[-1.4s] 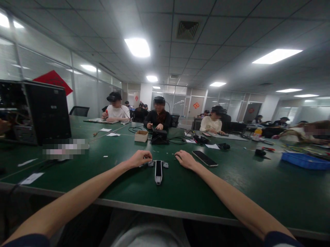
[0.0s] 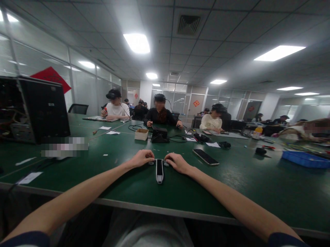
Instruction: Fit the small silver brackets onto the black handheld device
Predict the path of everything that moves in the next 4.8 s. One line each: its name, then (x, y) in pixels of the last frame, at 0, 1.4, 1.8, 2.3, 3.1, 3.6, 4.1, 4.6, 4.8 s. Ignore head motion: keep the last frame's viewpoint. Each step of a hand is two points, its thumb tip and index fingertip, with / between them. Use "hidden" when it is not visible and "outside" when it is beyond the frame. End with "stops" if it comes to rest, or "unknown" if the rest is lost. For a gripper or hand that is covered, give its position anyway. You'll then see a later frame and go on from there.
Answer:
right hand: (167, 161)/(165, 161) (167, 160)/(165, 160) (167, 160)/(164, 160) (166, 160)/(165, 160) (166, 159)/(164, 160) (166, 161)/(164, 160) (165, 161)/(164, 160) (171, 152)/(169, 150) (168, 153)/(166, 152)

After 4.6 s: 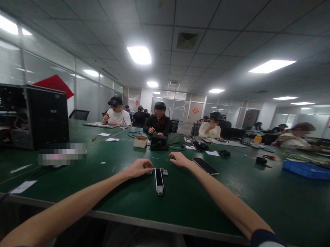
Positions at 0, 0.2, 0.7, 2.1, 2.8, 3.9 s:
right hand: (171, 160)/(169, 158) (168, 161)/(166, 160) (168, 166)/(166, 167) (165, 167)/(163, 169) (166, 170)/(165, 169) (166, 165)/(165, 169)

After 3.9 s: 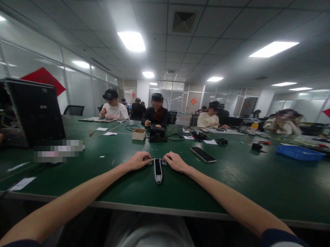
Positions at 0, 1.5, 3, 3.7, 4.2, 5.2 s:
left hand: (152, 160)/(151, 161) (153, 159)/(153, 160) (152, 158)/(153, 159) (153, 159)/(153, 159) (153, 160)/(153, 159) (150, 158)/(154, 155)
right hand: (165, 156)/(164, 160) (172, 153)/(172, 156) (168, 159)/(167, 160) stops

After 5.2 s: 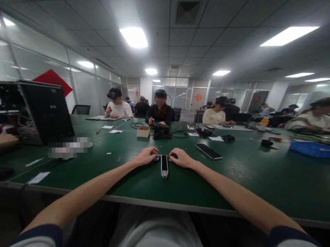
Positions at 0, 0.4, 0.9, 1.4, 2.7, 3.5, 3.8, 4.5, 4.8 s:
small silver bracket: (156, 158) (156, 160) (155, 159) (155, 162) (177, 143) stops
right hand: (170, 159)/(170, 159) (170, 159)/(170, 159) (170, 159)/(169, 159) (161, 161)/(165, 159) (179, 143)/(178, 141) stops

